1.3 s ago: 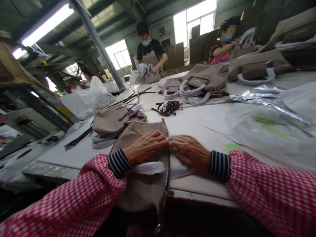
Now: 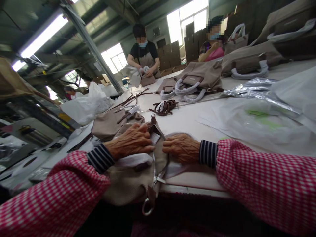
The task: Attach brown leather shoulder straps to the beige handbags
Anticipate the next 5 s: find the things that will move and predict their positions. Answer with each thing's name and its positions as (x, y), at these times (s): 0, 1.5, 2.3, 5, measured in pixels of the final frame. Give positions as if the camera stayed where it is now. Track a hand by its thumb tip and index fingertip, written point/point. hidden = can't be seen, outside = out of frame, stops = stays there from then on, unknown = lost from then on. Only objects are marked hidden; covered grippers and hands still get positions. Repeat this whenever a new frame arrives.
beige zippered handbag: (136, 170) (140, 170) (143, 165) hidden
left hand: (154, 150)/(146, 148) (160, 141)/(164, 138) (150, 143)/(151, 136) unknown
right hand: (168, 154)/(167, 156) (156, 148)/(152, 145) (149, 135)/(152, 136) (238, 149)/(238, 154)

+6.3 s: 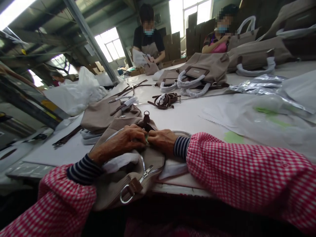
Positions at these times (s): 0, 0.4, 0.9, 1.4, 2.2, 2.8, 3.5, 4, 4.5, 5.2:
beige zippered handbag: (131, 166) (129, 169) (128, 170) (128, 171) (124, 169) (127, 170) (130, 166) (137, 169) (138, 166) (141, 149)
left hand: (147, 146)/(145, 148) (146, 145)/(142, 147) (143, 145)/(142, 146) (146, 144)/(143, 148) (142, 144)/(138, 145) (143, 144)/(141, 147) (148, 141)/(150, 143) (154, 142)/(151, 144) (156, 135)/(156, 137) (156, 134)/(154, 135)
right hand: (152, 143)/(149, 145) (151, 144)/(150, 145) (153, 148)/(146, 149) (152, 148)/(144, 147) (147, 140)/(141, 139) (141, 139)/(136, 138) (152, 144)/(143, 138) (164, 144)/(157, 143) (164, 146)/(157, 142) (181, 126)/(172, 127)

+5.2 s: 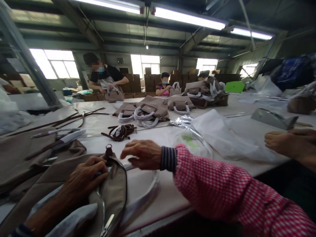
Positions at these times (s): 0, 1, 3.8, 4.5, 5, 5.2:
beige zippered handbag: (81, 201) (92, 178) (80, 226) (83, 209) (82, 217) (82, 214)
coiled brown leather shoulder strap: (121, 134) (121, 134) (121, 134) (121, 134) (123, 147) (124, 148)
right hand: (131, 159)/(123, 161) (115, 151)/(110, 150) (162, 139)/(165, 139) (127, 137)/(123, 135) (135, 151)/(131, 151) (137, 147)/(136, 147)

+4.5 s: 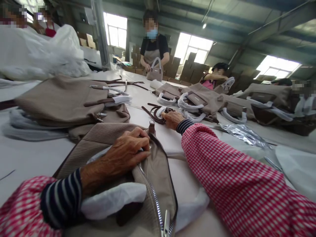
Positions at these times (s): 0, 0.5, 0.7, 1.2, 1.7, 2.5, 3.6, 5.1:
beige zippered handbag: (123, 184) (122, 194) (122, 189) (122, 184) (125, 181) (122, 185) (122, 189) (119, 204)
coiled brown leather shoulder strap: (162, 116) (167, 133) (170, 136) (168, 134) (167, 134) (167, 134) (171, 135) (182, 144)
right hand: (167, 122)/(163, 118) (179, 143)/(174, 142) (186, 142)/(183, 141) (193, 129)/(190, 130) (184, 122)/(182, 123) (178, 121)/(176, 122) (182, 127)/(181, 128) (160, 155)/(160, 159)

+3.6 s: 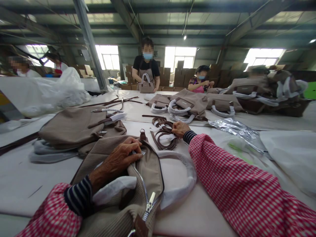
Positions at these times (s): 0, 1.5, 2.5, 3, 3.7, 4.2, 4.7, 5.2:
beige zippered handbag: (123, 188) (122, 200) (124, 199) (119, 186) (132, 161) (135, 164) (122, 193) (126, 193)
left hand: (142, 154)/(140, 158) (141, 151)/(140, 155) (142, 151)/(139, 155) (142, 160)/(140, 159) (145, 150)/(147, 147) (148, 154)/(148, 146) (149, 157)/(148, 150) (149, 157)/(149, 151)
right hand: (174, 130)/(174, 131) (152, 157)/(153, 160) (151, 158)/(156, 160) (147, 162)/(149, 161) (152, 160)/(147, 151) (152, 162)/(150, 153) (161, 155)/(160, 154) (166, 154)/(162, 152)

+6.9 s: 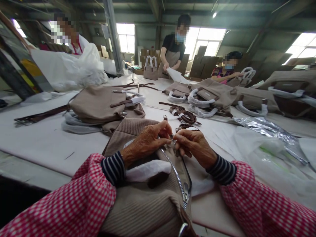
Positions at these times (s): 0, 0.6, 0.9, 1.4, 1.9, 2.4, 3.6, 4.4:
beige zippered handbag: (148, 178) (153, 154) (147, 168) (148, 177) (150, 185) (147, 179) (141, 186) (129, 187)
coiled brown leather shoulder strap: (188, 130) (194, 131) (192, 132) (193, 133) (191, 133) (187, 132) (173, 152) (173, 152)
left hand: (172, 141)/(171, 136) (171, 141)/(168, 141) (171, 141)/(168, 142) (170, 144)/(167, 143) (162, 153)/(180, 162) (163, 179)/(171, 178) (158, 162)/(153, 168) (146, 157)/(143, 164)
right hand: (174, 135)/(175, 142) (171, 140)/(172, 144) (170, 141)/(171, 146) (169, 143)/(172, 151) (201, 131)/(193, 129) (193, 140)/(187, 135) (165, 173)/(169, 173) (167, 172)/(169, 176)

